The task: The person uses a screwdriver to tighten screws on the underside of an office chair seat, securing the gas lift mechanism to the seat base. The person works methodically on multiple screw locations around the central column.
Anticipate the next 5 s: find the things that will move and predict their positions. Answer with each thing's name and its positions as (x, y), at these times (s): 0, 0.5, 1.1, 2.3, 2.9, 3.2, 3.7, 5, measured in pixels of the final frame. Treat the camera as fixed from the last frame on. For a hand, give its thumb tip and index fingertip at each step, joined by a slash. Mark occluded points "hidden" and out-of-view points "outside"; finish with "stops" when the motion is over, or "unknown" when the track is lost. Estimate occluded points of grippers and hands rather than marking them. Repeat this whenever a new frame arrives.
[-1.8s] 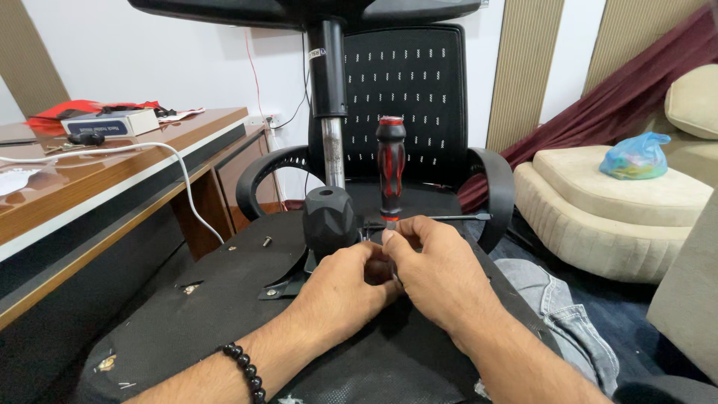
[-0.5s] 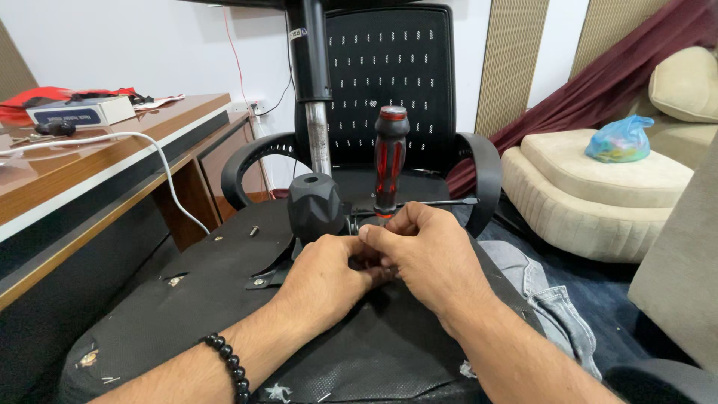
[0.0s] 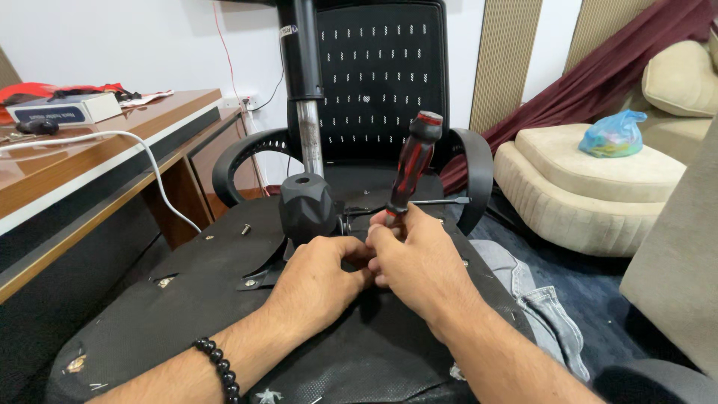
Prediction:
red and black screwdriver: (411, 173) (423, 178) (422, 179) (348, 175) (366, 173) (363, 170) (380, 167) (374, 170)
right hand: (373, 229)/(373, 232) (380, 224)/(378, 231) (382, 228)/(380, 227) (356, 241)/(363, 241) (358, 235)/(351, 237) (356, 234)/(350, 239) (364, 232)/(356, 240) (367, 232)/(356, 227)

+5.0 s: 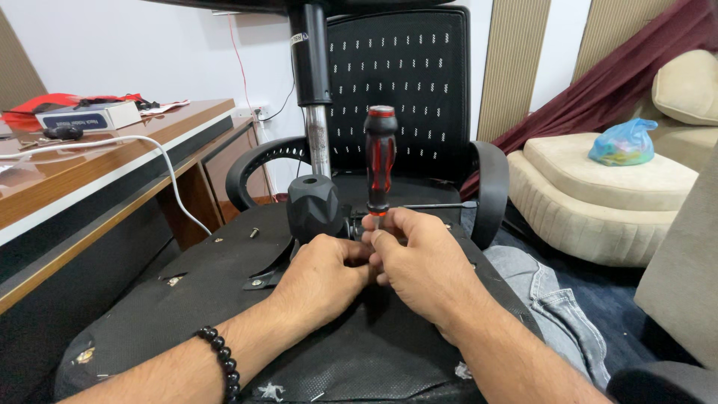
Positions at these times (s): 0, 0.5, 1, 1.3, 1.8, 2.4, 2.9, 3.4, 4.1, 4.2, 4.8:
red and black screwdriver: (380, 171) (374, 171) (372, 171) (390, 171) (432, 178) (379, 167) (385, 152) (341, 168) (352, 165) (357, 166) (363, 165)
left hand: (378, 266)/(380, 267) (387, 261)/(375, 269) (380, 267)/(382, 267) (383, 265)/(386, 268) (387, 268)/(383, 266) (385, 268)/(373, 271) (380, 276)/(372, 265) (373, 279)/(361, 278) (377, 273)/(370, 268) (377, 274)/(369, 270) (381, 276)/(371, 274)
right hand: (373, 231)/(362, 227) (365, 231)/(374, 238) (366, 229)/(367, 235) (369, 229)/(382, 243) (391, 183)/(414, 189) (372, 168)/(375, 185) (372, 125)/(364, 191) (361, 141)/(341, 201) (382, 139)/(352, 196) (389, 141)/(353, 200) (392, 134)/(353, 189)

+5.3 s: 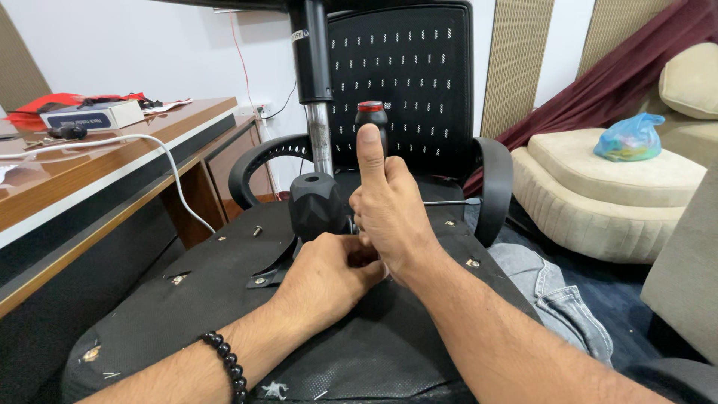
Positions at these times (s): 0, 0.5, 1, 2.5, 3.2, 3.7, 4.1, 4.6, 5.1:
red and black screwdriver: (374, 146) (372, 162) (373, 164) (382, 158) (366, 149) (376, 151) (372, 139) (343, 150) (392, 153)
left hand: (386, 264)/(373, 268) (386, 264)/(373, 272) (384, 268)/(375, 268) (382, 266)/(374, 262) (379, 262)/(377, 252) (375, 269)/(373, 261) (384, 263)/(377, 264) (378, 263)/(373, 261) (381, 269)/(379, 261)
right hand: (372, 134)/(362, 182) (405, 131)/(362, 186) (403, 128)/(368, 195) (415, 123)/(365, 173) (389, 139)/(355, 180) (363, 151)/(353, 190) (382, 146)/(374, 189) (335, 164)/(356, 184) (361, 160)/(379, 183)

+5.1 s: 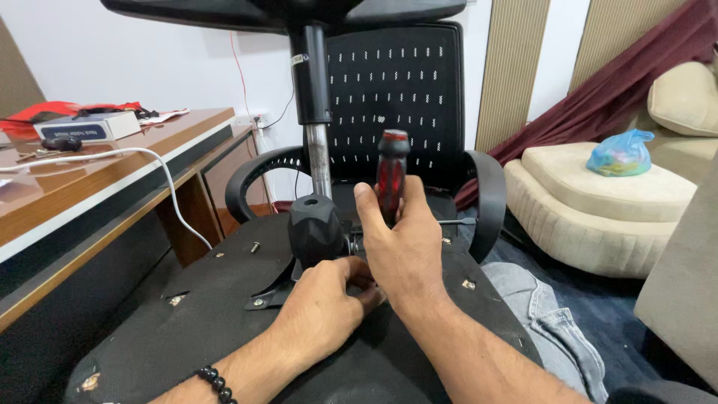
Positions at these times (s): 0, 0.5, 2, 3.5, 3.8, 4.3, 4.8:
red and black screwdriver: (390, 183) (366, 174) (360, 176) (350, 185) (343, 185) stops
right hand: (360, 190)/(377, 210) (365, 188)/(363, 212) (369, 188)/(349, 217) (335, 207)/(363, 219) (329, 212)/(360, 221) stops

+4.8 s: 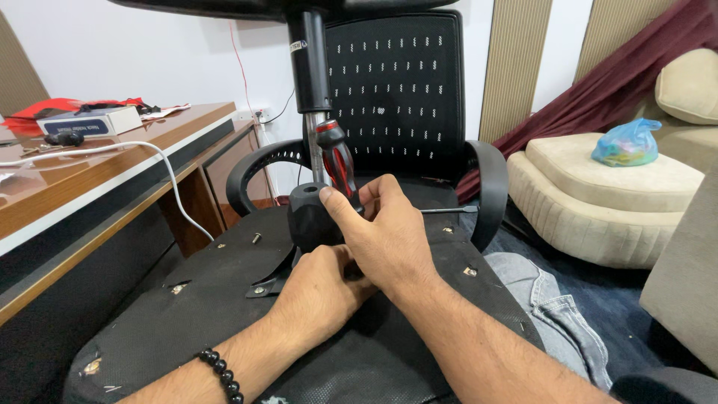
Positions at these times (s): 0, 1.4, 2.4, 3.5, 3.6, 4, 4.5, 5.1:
red and black screwdriver: (340, 171) (341, 172) (341, 172) (354, 164) (354, 165) (351, 166) (355, 157) (352, 166)
right hand: (329, 195)/(355, 206) (325, 200)/(359, 205) (328, 202)/(350, 212) (343, 188)/(354, 204) (343, 188)/(354, 204) (338, 188)/(351, 206) (361, 180)/(367, 177) (341, 189)/(370, 187)

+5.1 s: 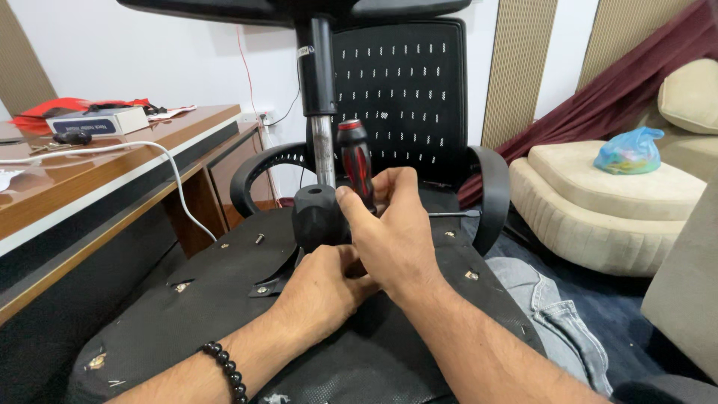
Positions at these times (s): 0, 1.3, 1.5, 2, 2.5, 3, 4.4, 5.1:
red and black screwdriver: (357, 168) (366, 170) (360, 175) (384, 177) (363, 171) (362, 171) (370, 171) (355, 166)
right hand: (346, 192)/(374, 190) (347, 182)/(355, 187) (330, 192)/(371, 198) (356, 173)/(375, 180) (345, 188)/(378, 185) (342, 184)/(373, 187) (345, 177)/(376, 185) (342, 181)/(357, 187)

